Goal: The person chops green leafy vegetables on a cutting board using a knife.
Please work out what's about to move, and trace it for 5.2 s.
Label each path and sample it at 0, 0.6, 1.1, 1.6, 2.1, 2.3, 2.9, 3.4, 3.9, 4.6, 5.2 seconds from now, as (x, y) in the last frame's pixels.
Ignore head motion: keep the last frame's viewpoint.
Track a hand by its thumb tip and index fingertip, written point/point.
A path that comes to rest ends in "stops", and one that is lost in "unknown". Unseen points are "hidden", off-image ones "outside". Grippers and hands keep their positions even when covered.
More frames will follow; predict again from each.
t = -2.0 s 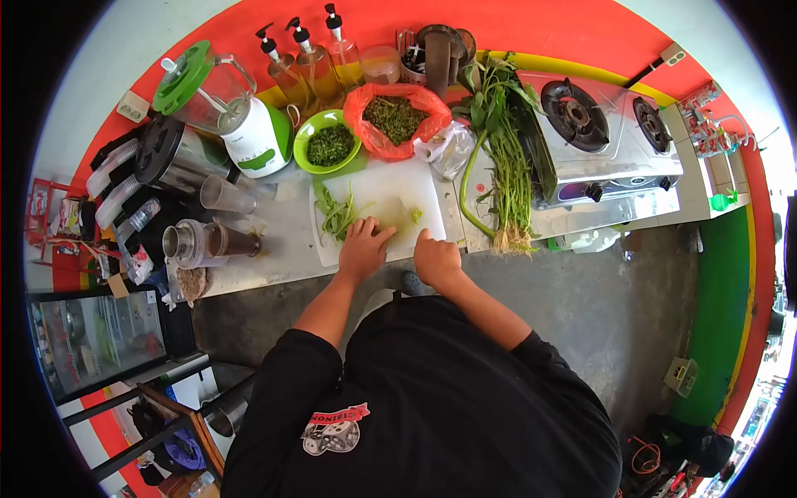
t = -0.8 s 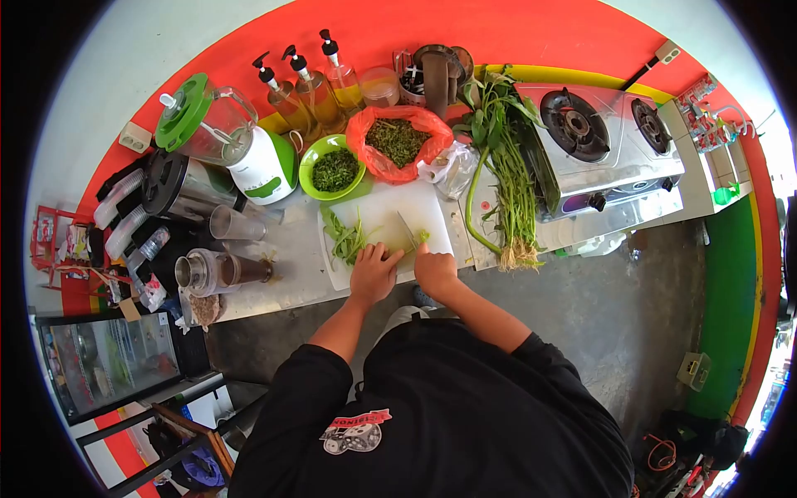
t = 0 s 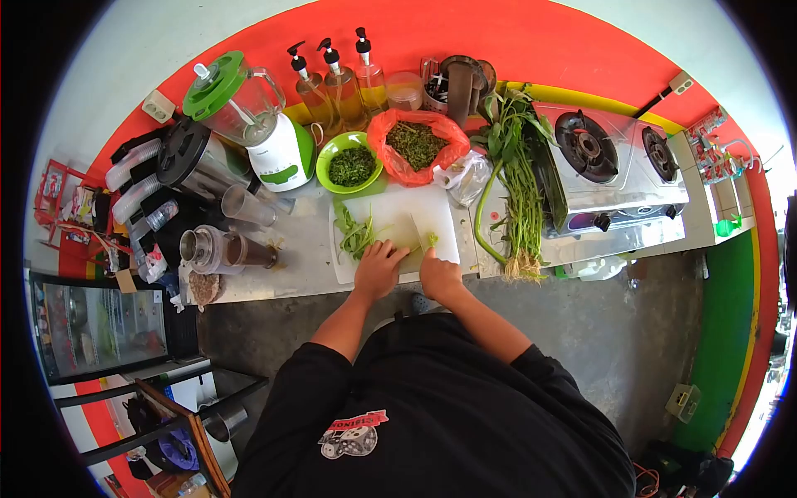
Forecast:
right hand: (429, 278)/(434, 258) (428, 276)/(433, 262) (424, 273)/(429, 256) (424, 276)/(428, 257) (423, 276)/(427, 260) (422, 276)/(426, 260) (419, 269)/(426, 258) (417, 277)/(424, 266) (411, 280)/(421, 268) stops

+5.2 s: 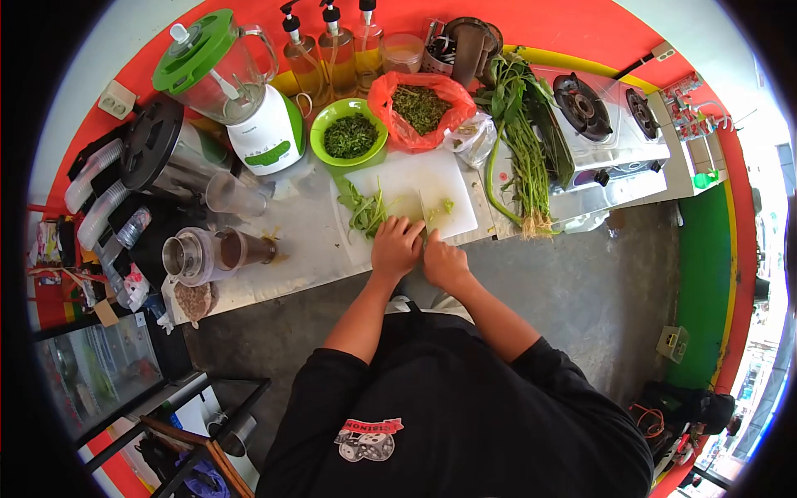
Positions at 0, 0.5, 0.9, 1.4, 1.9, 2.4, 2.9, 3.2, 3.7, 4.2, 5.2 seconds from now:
right hand: (429, 255)/(438, 241) (427, 251)/(438, 236) (436, 249)/(442, 234) (432, 253)/(438, 236) (435, 260)/(441, 247) (432, 258)/(439, 243) (433, 260)/(441, 244) (438, 272)/(445, 247) (442, 269)/(448, 249) (435, 271)/(442, 251) (444, 257)/(445, 240)

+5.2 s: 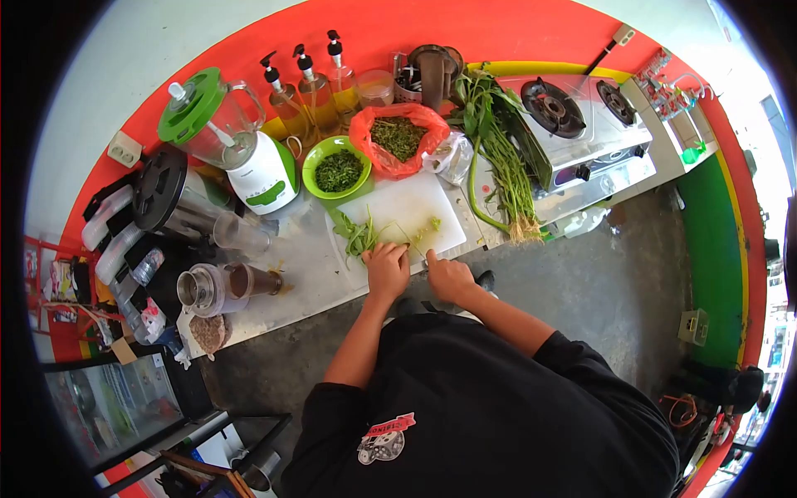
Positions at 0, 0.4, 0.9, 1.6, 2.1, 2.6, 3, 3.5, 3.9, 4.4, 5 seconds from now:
kitchen knife: (415, 244) (434, 234) (446, 240) (420, 239) (420, 241) (419, 240) (412, 230) (412, 231) (409, 228) (408, 233) (410, 241)
left hand: (408, 251)/(408, 247) (392, 240)/(389, 239) (374, 241)/(369, 238) (401, 254)/(401, 250) (395, 265)/(401, 253) (397, 268)/(400, 252) (398, 264)/(403, 246) (402, 266)/(410, 245) (399, 266)/(408, 246) stops
right hand: (436, 271)/(436, 255) (454, 264)/(454, 252) (456, 266)/(462, 262) (434, 266)/(441, 260) (439, 272)/(440, 255) (441, 275)/(443, 256) (439, 259)/(438, 244) (434, 261)/(434, 247) (431, 258)/(433, 244) (432, 264)/(432, 247) (429, 274)/(431, 260)

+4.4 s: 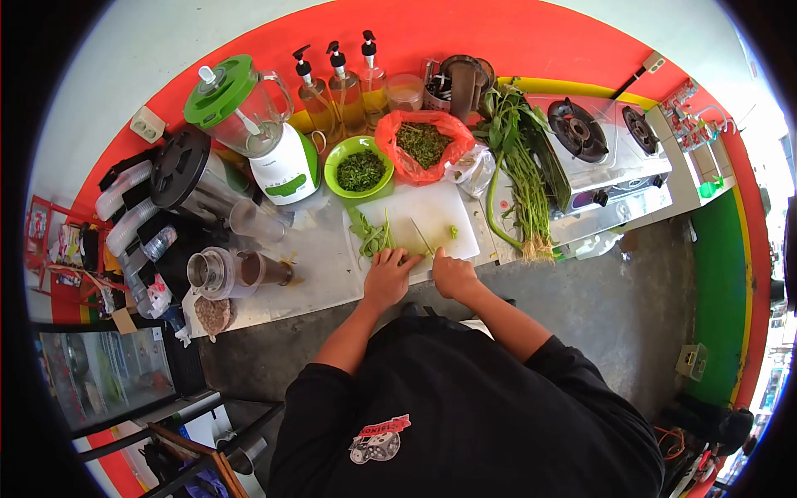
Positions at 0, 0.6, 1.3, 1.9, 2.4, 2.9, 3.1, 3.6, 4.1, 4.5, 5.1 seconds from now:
kitchen knife: (423, 240) (424, 248) (422, 248) (418, 245) (417, 243) (417, 250) (414, 245) (415, 253) (412, 252) stops
left hand: (405, 269)/(421, 255) (406, 268)/(417, 255) (405, 267)/(417, 255) (405, 267)/(417, 255) (405, 266)/(413, 256) (407, 259)/(406, 256) stops
right hand: (443, 273)/(445, 256) (440, 283)/(443, 269) (439, 285)/(442, 270) (432, 273)/(437, 263) (435, 276)/(438, 263) (431, 285)/(435, 269) (428, 275)/(433, 264) (432, 288)/(436, 273) (428, 286)/(432, 272) (428, 289)/(431, 274) (425, 279)/(428, 265)

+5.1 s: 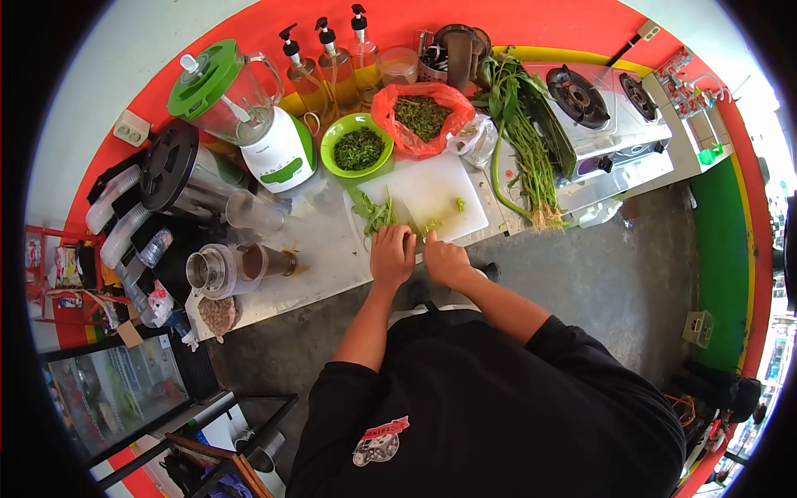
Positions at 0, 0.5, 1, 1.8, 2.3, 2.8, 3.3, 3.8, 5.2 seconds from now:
kitchen knife: (415, 223) (446, 206) (429, 215) (428, 214) (425, 218) (423, 213) (425, 223) (423, 226) (417, 221)
left hand: (413, 235)/(409, 233) (419, 241)/(423, 231) stops
right hand: (435, 255)/(437, 241) (463, 239)/(465, 226) (446, 246)/(451, 234) (446, 242)/(447, 229) (446, 246)/(449, 237) (443, 240)/(446, 228) (443, 252)/(445, 241) (443, 258)/(447, 245) (441, 256)/(443, 239)

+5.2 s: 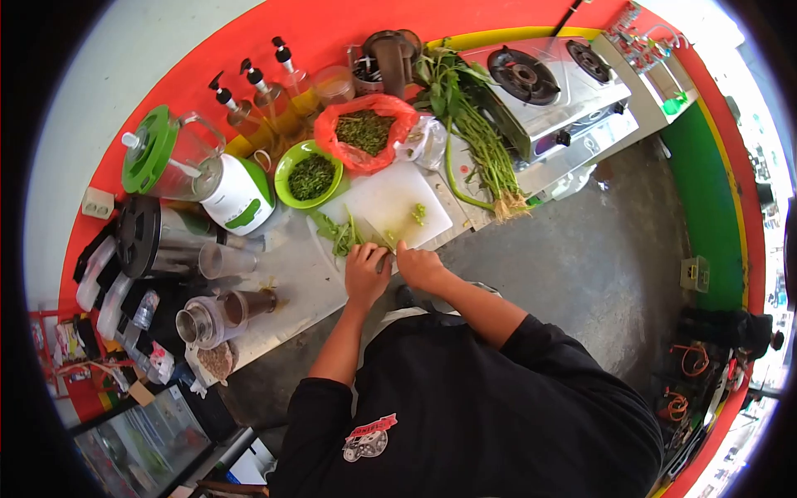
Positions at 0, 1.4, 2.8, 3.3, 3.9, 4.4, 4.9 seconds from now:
kitchen knife: (380, 237) (389, 249) (410, 232) (414, 231) (407, 234) stops
left hand: (389, 254)/(386, 248) (350, 266)/(335, 255) (367, 245)/(358, 239) (376, 253)/(379, 249) (384, 259)/(394, 242) stops
right hand: (410, 266)/(409, 248) (414, 267)/(412, 256) (433, 259)/(436, 246) (435, 259)/(438, 246) (430, 263)/(431, 247) (427, 258)/(427, 244) (426, 266)/(426, 251)

